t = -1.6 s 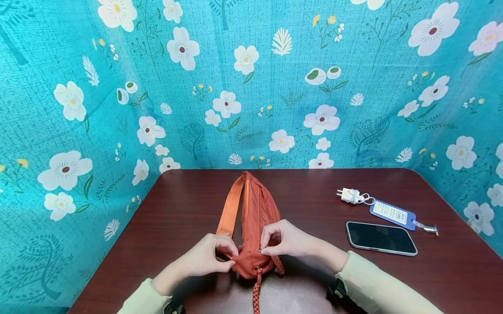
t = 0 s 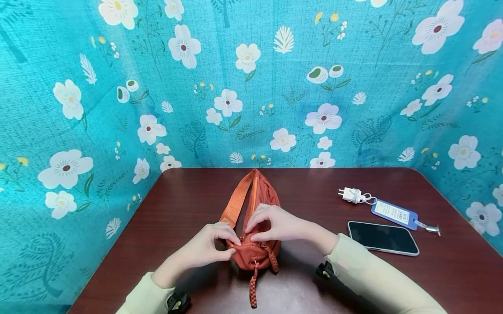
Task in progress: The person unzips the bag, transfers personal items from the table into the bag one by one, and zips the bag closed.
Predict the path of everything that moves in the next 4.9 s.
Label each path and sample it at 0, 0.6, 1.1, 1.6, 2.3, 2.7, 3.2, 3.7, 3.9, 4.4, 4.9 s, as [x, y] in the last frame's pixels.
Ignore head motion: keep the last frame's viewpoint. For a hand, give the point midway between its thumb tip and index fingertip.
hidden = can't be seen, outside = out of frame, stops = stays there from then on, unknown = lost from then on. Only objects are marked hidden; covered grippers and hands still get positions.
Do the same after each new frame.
orange zippered waist bag: [255, 222] [260, 223] [260, 223] [260, 222] [259, 223] [260, 223] [261, 223] [260, 223] [260, 224] [262, 224] [265, 228]
left hand: [242, 250] [243, 244] [245, 245] [245, 246] [245, 245] [246, 246] [247, 246] [245, 250] [245, 251] [248, 254] [248, 265]
right hand: [252, 237] [257, 240] [254, 244] [254, 242] [256, 241] [259, 242] [262, 244] [262, 238] [261, 233] [270, 216] [284, 190]

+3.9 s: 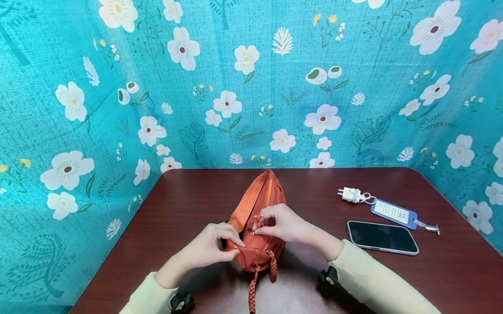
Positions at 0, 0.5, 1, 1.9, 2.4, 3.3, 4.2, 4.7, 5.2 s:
left hand: [245, 251] [248, 254] [247, 264] [251, 264] [256, 220] [266, 217] [263, 214] stops
right hand: [261, 233] [269, 216] [283, 190] [284, 177] [284, 177] [284, 178] [293, 180] [278, 205] [278, 214]

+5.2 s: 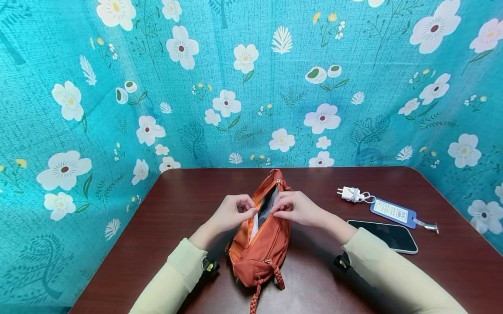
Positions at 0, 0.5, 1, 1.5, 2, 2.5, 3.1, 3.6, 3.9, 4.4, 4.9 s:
left hand: [259, 212] [247, 208] [247, 207] [251, 207] stops
right hand: [277, 214] [291, 216] [296, 214] [292, 212] [293, 200] [321, 201] [354, 192] [356, 189] [351, 191] stops

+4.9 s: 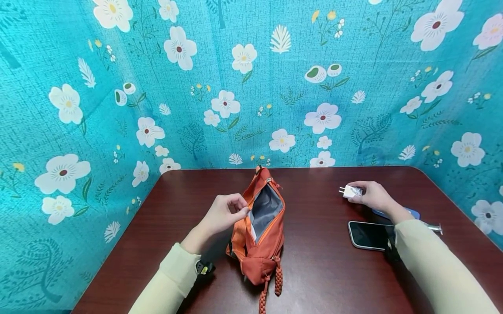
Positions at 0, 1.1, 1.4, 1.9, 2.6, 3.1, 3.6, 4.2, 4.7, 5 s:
white charger with wrapped cable: [354, 193] [325, 187] [312, 189] [289, 193] [275, 206] [275, 212] [270, 212] [271, 217] [267, 215] [266, 214]
right hand: [352, 194] [324, 190] [312, 192] [288, 195] [273, 209] [274, 214] [270, 215] [272, 219] [271, 213] [271, 212]

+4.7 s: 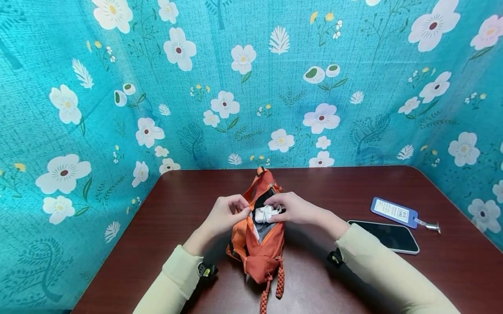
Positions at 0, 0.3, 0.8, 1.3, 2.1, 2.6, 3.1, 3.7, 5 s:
right hand: [271, 213] [271, 212] [275, 209] [275, 208] [305, 207] [334, 205] [369, 204] [385, 207] [394, 210]

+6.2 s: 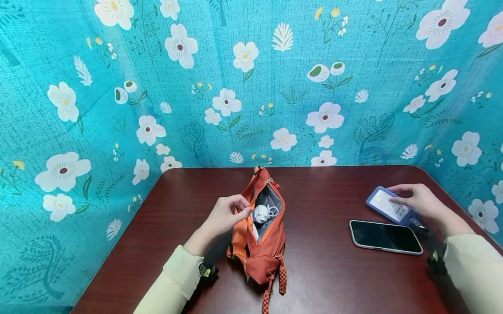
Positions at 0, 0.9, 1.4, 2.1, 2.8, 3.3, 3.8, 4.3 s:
blue ID badge holder with clip: [391, 206] [354, 194] [334, 196] [308, 203] [285, 208] [271, 207] [268, 203] [266, 210]
right hand: [393, 195] [357, 183] [337, 184] [310, 189] [288, 194] [276, 192] [274, 188] [270, 198]

